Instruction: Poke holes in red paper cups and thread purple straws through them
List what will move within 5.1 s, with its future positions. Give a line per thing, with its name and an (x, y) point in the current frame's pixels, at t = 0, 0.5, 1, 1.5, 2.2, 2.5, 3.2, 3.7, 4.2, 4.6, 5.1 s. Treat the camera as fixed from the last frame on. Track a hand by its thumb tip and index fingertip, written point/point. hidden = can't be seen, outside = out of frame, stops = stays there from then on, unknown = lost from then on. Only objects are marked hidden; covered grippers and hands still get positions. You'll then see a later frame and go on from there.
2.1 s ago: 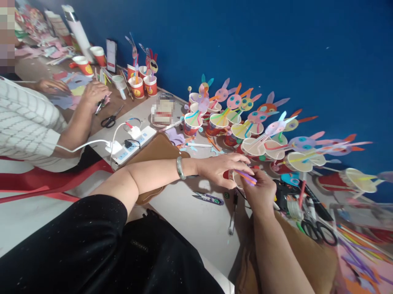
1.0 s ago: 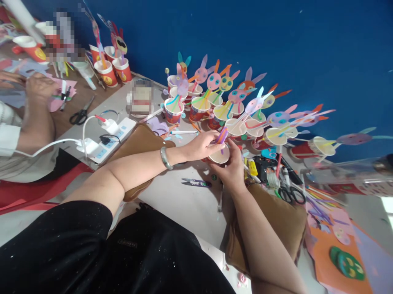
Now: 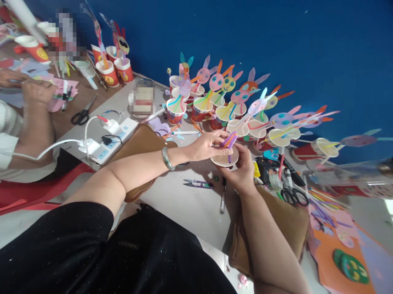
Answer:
red paper cup: (224, 156) (225, 156) (225, 156) (222, 155) (222, 155) (223, 154) (223, 152) (220, 146) (221, 148) (220, 149) (224, 148)
bunch of purple and orange straws: (230, 142) (228, 145) (225, 153) (216, 155) (217, 147) (220, 147) (219, 148) (213, 135) (211, 137) (211, 138) (224, 136)
left hand: (234, 154)/(231, 153) (228, 154)/(227, 155) (229, 162)/(225, 156) (226, 163)/(215, 158) (226, 162)/(220, 162) (222, 159)/(220, 160) (222, 157)/(222, 156) (227, 148)/(219, 149) (227, 150)/(228, 150) (230, 151)/(226, 151) (230, 151)/(227, 147)
right hand: (215, 163)/(228, 143) (215, 162)/(227, 142) (215, 162)/(225, 143) (213, 162)/(222, 144) (212, 163)/(224, 143) (211, 164)/(226, 144) (212, 163)/(229, 140) (219, 156)/(226, 143) (222, 154)/(227, 142) (226, 153)/(227, 147) (235, 150)/(235, 150)

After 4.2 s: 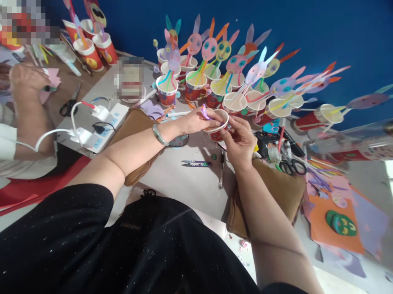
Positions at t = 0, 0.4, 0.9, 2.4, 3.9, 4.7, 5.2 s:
red paper cup: (217, 124) (216, 125) (220, 124) (216, 133) (226, 120) (238, 115) (235, 115)
bunch of purple and orange straws: (206, 114) (206, 115) (219, 111) (224, 118) (237, 108) (253, 106) (252, 105)
left hand: (223, 125)/(224, 126) (226, 126)/(223, 128) (226, 126)/(223, 123) (223, 130)/(215, 129) (227, 132)/(225, 109) (227, 114)/(221, 112) (224, 109)/(217, 111)
right hand: (218, 130)/(223, 117) (222, 128)/(223, 123) (232, 124)/(231, 125) (221, 133)/(222, 135) (231, 129)/(230, 133) (246, 125)/(243, 129) (243, 126)/(240, 128)

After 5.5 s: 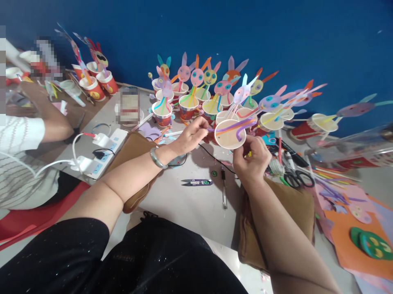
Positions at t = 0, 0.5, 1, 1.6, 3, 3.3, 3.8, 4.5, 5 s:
red paper cup: (230, 135) (226, 137) (216, 134) (218, 141) (221, 150) stops
bunch of purple and orange straws: (238, 126) (232, 124) (231, 124) (236, 138) (233, 152) (234, 151) (232, 152) (227, 153) (227, 151)
left hand: (208, 130)/(205, 131) (219, 156)/(221, 125) (222, 152)/(223, 131) (219, 160)/(224, 133) (226, 172)/(229, 141) (225, 172)/(230, 142) (226, 170)/(231, 144) (227, 169)/(230, 139) (226, 168)/(229, 140)
right hand: (238, 143)/(235, 144) (235, 143)/(233, 143) (231, 146)/(227, 145) (234, 143)/(237, 138) (228, 153)/(227, 154) (229, 152)/(229, 151) (227, 154)/(229, 152) (225, 153)/(224, 155) (225, 151)/(225, 148)

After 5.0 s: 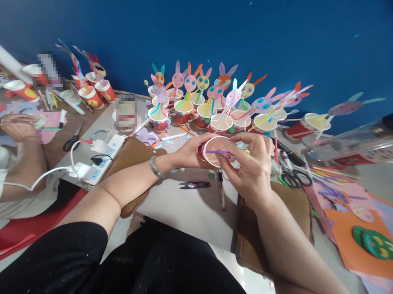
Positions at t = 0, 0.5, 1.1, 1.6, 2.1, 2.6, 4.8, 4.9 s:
red paper cup: (216, 151) (223, 153) (225, 148) (223, 146) (226, 146) (224, 150) (220, 153) (219, 154)
bunch of purple and orange straws: (221, 153) (229, 147) (233, 143) (231, 142) (234, 141) (232, 143) (235, 144) (236, 144)
left hand: (221, 170)/(223, 142) (209, 155)/(212, 141) (215, 145)/(217, 140) (214, 140)/(209, 141) (209, 132)/(206, 136) (218, 148)/(214, 141) (224, 168)/(228, 154) (224, 169)/(227, 157)
right hand: (219, 153)/(219, 150) (221, 149)/(221, 147) (224, 146)/(227, 149) (224, 145)/(229, 147) (228, 144)/(236, 150) (228, 145)/(236, 151) (219, 151)/(222, 150) (218, 151)/(222, 151)

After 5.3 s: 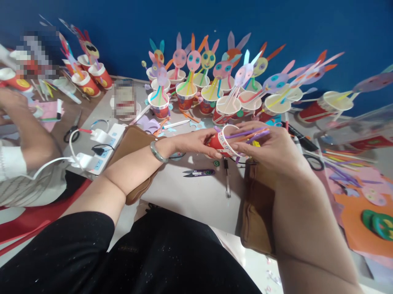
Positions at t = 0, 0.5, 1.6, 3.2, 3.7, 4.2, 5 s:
red paper cup: (225, 142) (225, 153) (220, 153) (221, 151) (221, 145) (220, 148) (220, 150)
bunch of purple and orange straws: (247, 135) (247, 156) (225, 159) hidden (231, 144) (234, 150) (229, 154)
left hand: (224, 159)/(228, 146) (213, 170)/(232, 153) (204, 169)/(226, 151) (211, 168)/(229, 146) (212, 165)/(229, 141) (218, 168)/(232, 143) (218, 169)/(230, 145)
right hand: (228, 143)/(232, 134) (252, 159)/(237, 152) (237, 158)/(231, 164) unknown

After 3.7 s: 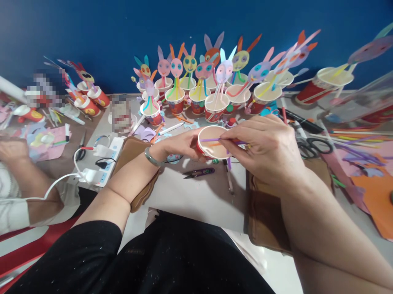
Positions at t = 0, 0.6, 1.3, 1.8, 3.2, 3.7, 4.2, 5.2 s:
red paper cup: (213, 143) (213, 146) (214, 148) (217, 146) (214, 143) (213, 144) (214, 143) (215, 135)
bunch of purple and orange straws: (220, 140) (223, 146) (219, 150) (226, 144) hidden hidden hidden (230, 127)
left hand: (206, 164)/(222, 137) (212, 166)/(225, 139) (213, 167)/(224, 142) (213, 167)/(222, 139) (213, 166)/(224, 136) (213, 166)/(221, 146) (213, 165)/(226, 139) (227, 149)/(216, 129)
right hand: (223, 135)/(221, 142) (227, 140)/(220, 146) (216, 142)/(213, 143) (222, 141)/(218, 136) unknown

